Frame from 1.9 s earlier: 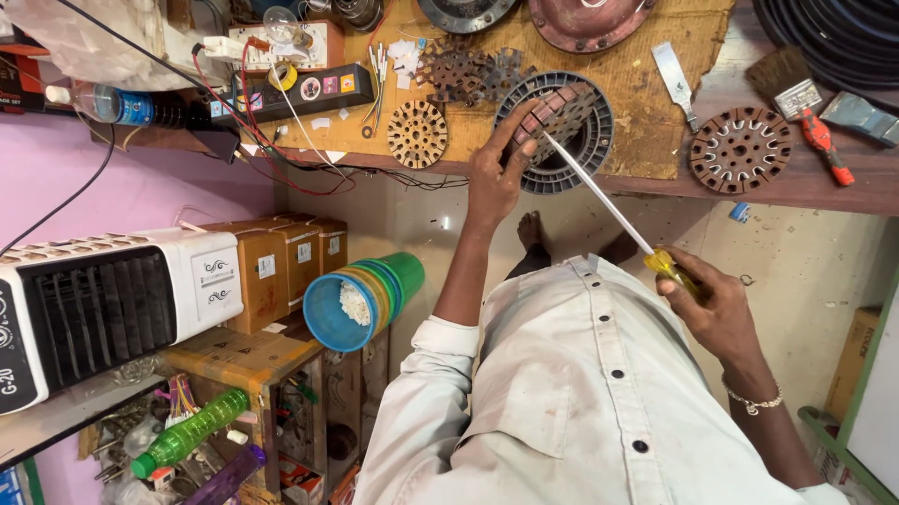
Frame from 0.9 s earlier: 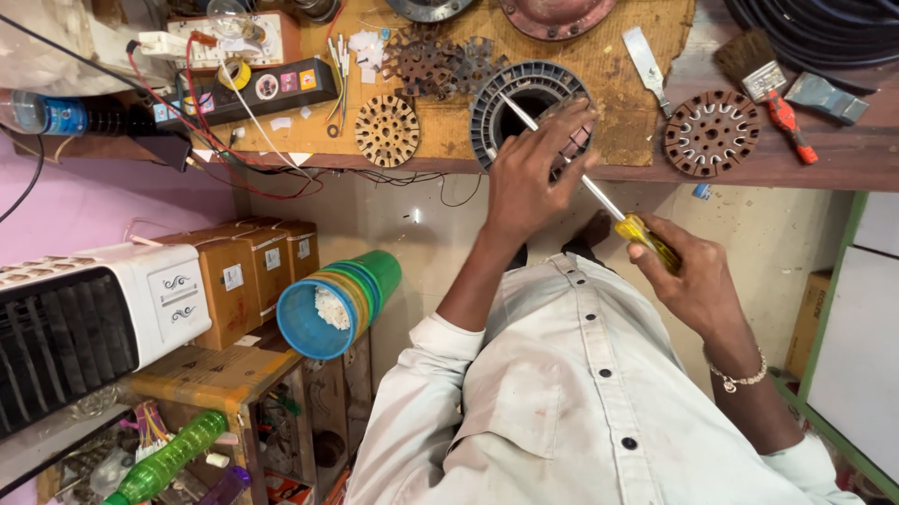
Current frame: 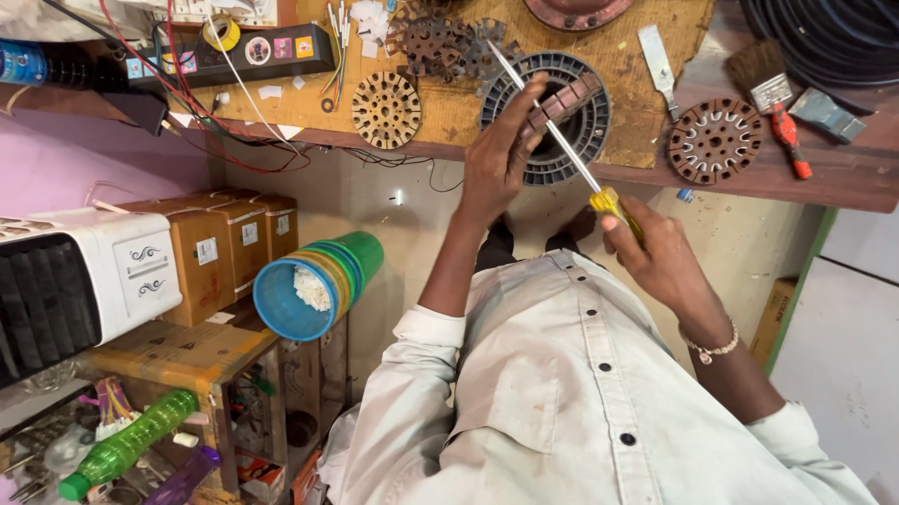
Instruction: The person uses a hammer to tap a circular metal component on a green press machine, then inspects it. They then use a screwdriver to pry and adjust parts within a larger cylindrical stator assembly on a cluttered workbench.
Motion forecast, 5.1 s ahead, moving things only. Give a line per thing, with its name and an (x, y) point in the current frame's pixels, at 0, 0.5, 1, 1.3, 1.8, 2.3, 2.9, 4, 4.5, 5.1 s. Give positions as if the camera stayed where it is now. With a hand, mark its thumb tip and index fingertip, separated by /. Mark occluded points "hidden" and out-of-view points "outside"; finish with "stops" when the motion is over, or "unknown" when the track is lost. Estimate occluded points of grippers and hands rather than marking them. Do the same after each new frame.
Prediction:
yellow-handled screwdriver: (579, 166) (576, 157) (559, 144) (580, 147) (658, 237) (659, 170) (658, 133) (628, 215) (617, 213) (619, 208)
grey slotted stator core: (560, 108) (561, 99) (567, 94) (569, 94) (566, 79) (492, 91) (523, 101) (573, 88) (581, 87) (589, 91)
left hand: (546, 128)/(538, 80) (534, 126)/(531, 107) (539, 117)/(530, 107) (548, 115)/(541, 73) (545, 103)/(531, 88) (455, 124)/(439, 85) (502, 126)/(487, 114) (557, 118)/(547, 76) (554, 113)/(553, 68) (564, 114)/(563, 66)
right hand: (603, 220)/(611, 207) (595, 220)/(576, 228) (569, 201)/(537, 214) (597, 215)/(579, 223) (711, 298)/(681, 294) (666, 210)/(681, 194) (677, 185)/(674, 170) (673, 283)/(669, 256) (657, 276)/(646, 247) (650, 264)/(638, 243)

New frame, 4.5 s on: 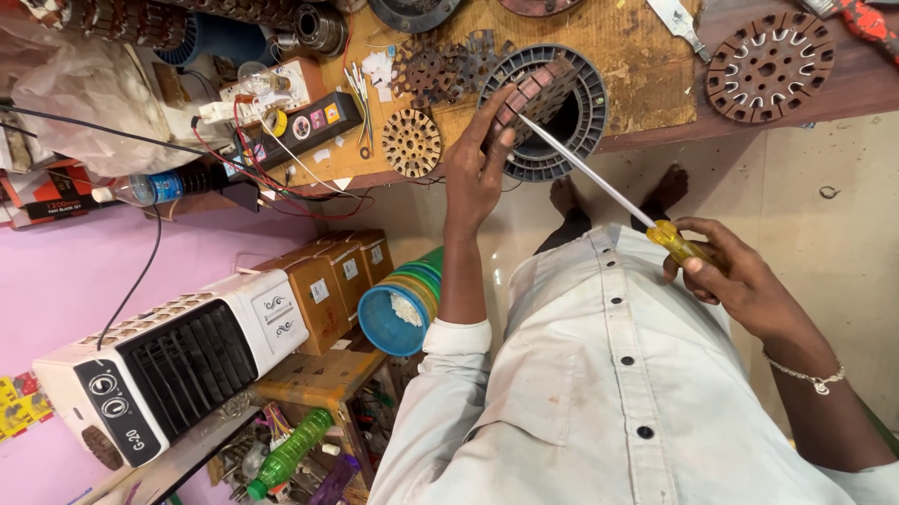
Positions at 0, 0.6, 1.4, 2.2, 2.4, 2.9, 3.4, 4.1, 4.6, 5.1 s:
yellow-handled screwdriver: (625, 203) (634, 196) (638, 209) (617, 162) (623, 162) (649, 204) (679, 120) (638, 96) stops
grey slotted stator core: (535, 98) (543, 100) (542, 97) (547, 98) (546, 105) (517, 116) (512, 138) (602, 170) (661, 236) (644, 257)
left hand: (514, 130)/(506, 89) (523, 129)/(513, 85) (523, 129)/(519, 89) (534, 132)/(528, 93) (535, 142)/(528, 97) (492, 128)/(482, 88) (445, 164)/(449, 128) (537, 195)/(536, 149) (634, 260)/(633, 220) (638, 279)/(626, 242)
right hand: (685, 262)/(673, 230) (681, 248)/(670, 226) (682, 276)/(681, 241) (667, 228)/(679, 176) (678, 228)/(688, 173) (706, 278)/(717, 224) (697, 174)/(712, 141) (660, 178)/(643, 117) (684, 256)/(686, 209) (663, 286)/(665, 227)

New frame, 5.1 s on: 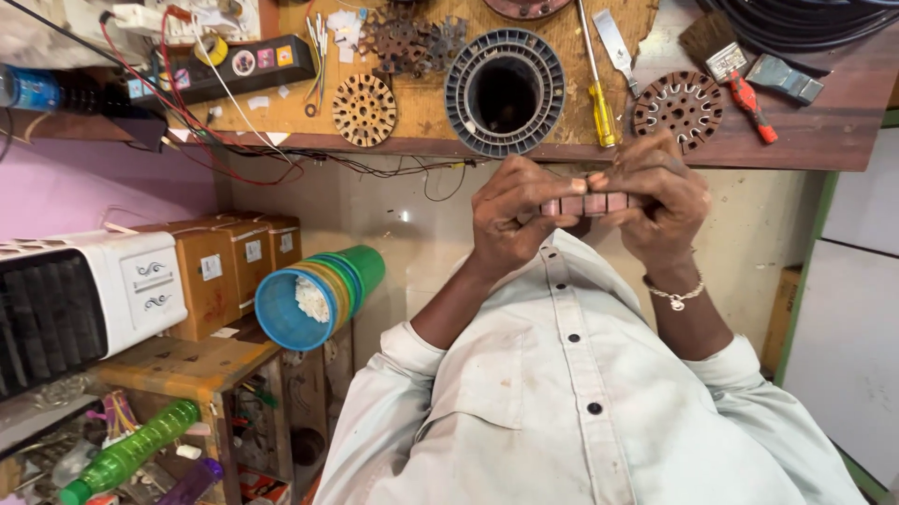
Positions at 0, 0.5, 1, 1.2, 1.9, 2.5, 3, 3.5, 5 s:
grey slotted stator core: (587, 203) (566, 181) (554, 163) (552, 161) (559, 163) (556, 160) (525, 145) (539, 144) (559, 159)
left hand: (581, 221)/(575, 187) (561, 154)/(562, 141) (505, 138)/(513, 130) (512, 136)/(515, 128) (531, 159)/(532, 149) (522, 142)/(524, 133) (460, 136)/(473, 129) (448, 132)/(495, 110) (511, 144)/(516, 129)
right hand: (602, 230)/(605, 183) (595, 149)/(586, 153) (595, 144)/(579, 128) (596, 136)/(580, 124) (593, 183)/(591, 152) (607, 156)/(581, 120) (559, 156)/(565, 125) (581, 158)/(557, 159) (590, 171)/(598, 160)

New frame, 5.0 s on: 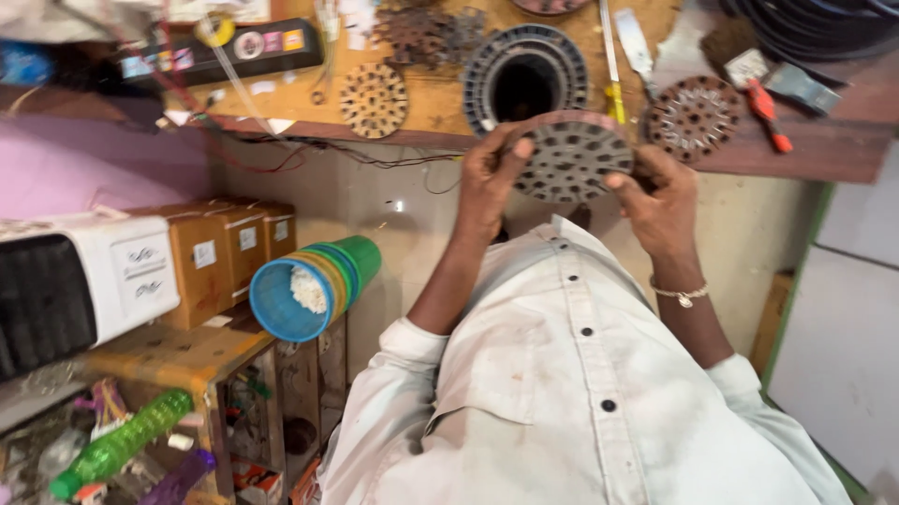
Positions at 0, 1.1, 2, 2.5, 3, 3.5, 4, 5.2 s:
grey slotted stator core: (570, 157) (526, 92) stops
brown stator core with white inserts: (694, 118) (694, 118) (660, 121) (602, 89) (514, 90) (521, 87) (524, 88) (516, 88)
yellowish slotted stator core: (374, 100) (374, 100) (374, 100) (374, 100) (374, 100) (374, 100) (374, 100) (360, 83)
left hand: (527, 141)/(531, 125) (474, 56)/(444, 9) (298, 179)/(303, 169) (308, 167)/(316, 158) (293, 195)/(318, 174) (307, 185)/(331, 174) (313, 176)/(337, 166) (408, 101)/(351, 53)
right hand: (606, 171)/(612, 160) (722, 139)/(714, 132) (632, 155)/(676, 89) (581, 169)/(633, 51) (528, 148)/(505, 46) (520, 152)/(508, 55) (525, 148)/(507, 48) (703, 177)/(700, 167)

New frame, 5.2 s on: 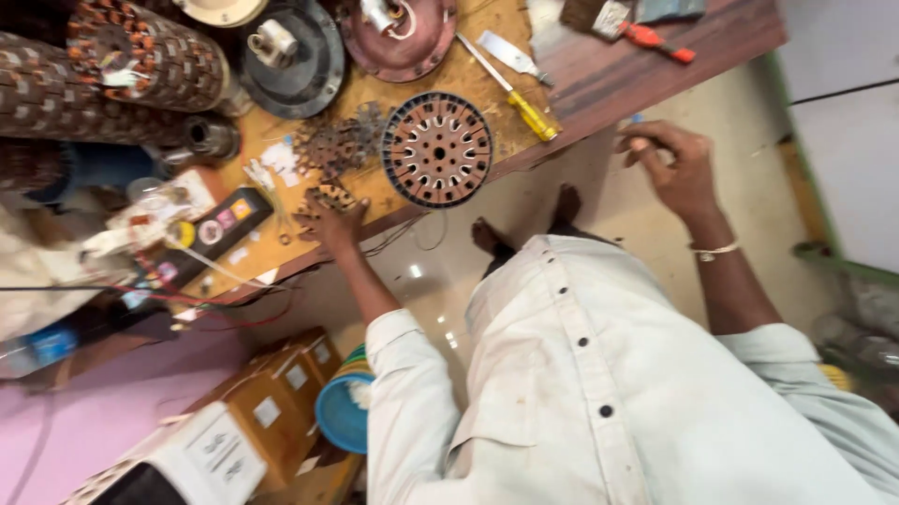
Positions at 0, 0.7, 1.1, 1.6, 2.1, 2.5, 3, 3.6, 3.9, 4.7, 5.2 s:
brown stator core with white inserts: (438, 151) (438, 151) (445, 148) (447, 123) (714, 139) (735, 159) (726, 148) (733, 140) (731, 135) (728, 171) (649, 206)
yellowish slotted stator core: (323, 210) (357, 244) (362, 263) (370, 274) (448, 152) (448, 147) (447, 150) (448, 154) (452, 152) stops
small dark rectangular strip: hidden (336, 195) (336, 195) (336, 195) (336, 195) (336, 195) (336, 195) (336, 195) (336, 195) (340, 190) (317, 150)
left hand: (368, 203)/(304, 192) (379, 230)/(322, 232) (333, 307)/(348, 251) (421, 292)/(315, 259) (485, 196)/(431, 117) (485, 186)/(434, 110) (484, 193)/(430, 115) (493, 188)/(441, 111) (495, 181)/(444, 107) (357, 211)/(346, 199) (323, 180)/(313, 164)
right hand: (633, 140)/(625, 134) (631, 141)/(620, 140) (460, 216)/(406, 171) (451, 202)/(390, 110) (785, 149)/(695, 105) (781, 173)/(728, 121) (771, 159)/(711, 108) (771, 157)/(720, 121) (763, 171)/(708, 124) (745, 214)/(696, 159) (658, 242)/(609, 186)

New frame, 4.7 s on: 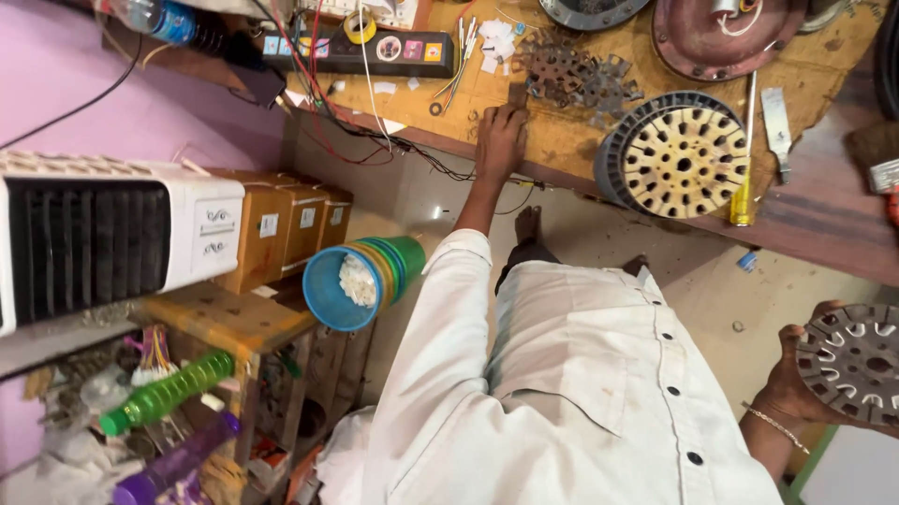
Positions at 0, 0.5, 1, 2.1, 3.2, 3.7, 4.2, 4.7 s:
brown stator core with white inserts: (864, 365) (769, 330) (752, 335) (852, 292) (690, 333) (697, 311) (741, 319) (784, 326)
yellowish slotted stator core: (684, 163) (684, 163) (684, 163) (690, 156) (512, 87) (491, 94) stops
small dark rectangular strip: (517, 95) (522, 42) outside (511, 0) stops
thin rusty lamination sheet: (556, 70) (556, 70) (556, 70) (556, 70) (556, 70) (557, 62) (615, 51) (617, 96)
left hand: (521, 127)/(523, 110) (509, 74)/(517, 52) (497, 12)/outside (672, 219)/(762, 128) (518, 115)/(511, 43) (571, 70)/(561, 15) (600, 34)/outside (634, 86)/(645, 46)
right hand: (877, 417)/(870, 338) (787, 377)/(776, 297) (787, 400)/(776, 305) outside/(887, 263) (714, 386)/(700, 299) (737, 365)/(735, 286) (790, 381)/(770, 292) (838, 387)/(796, 288)

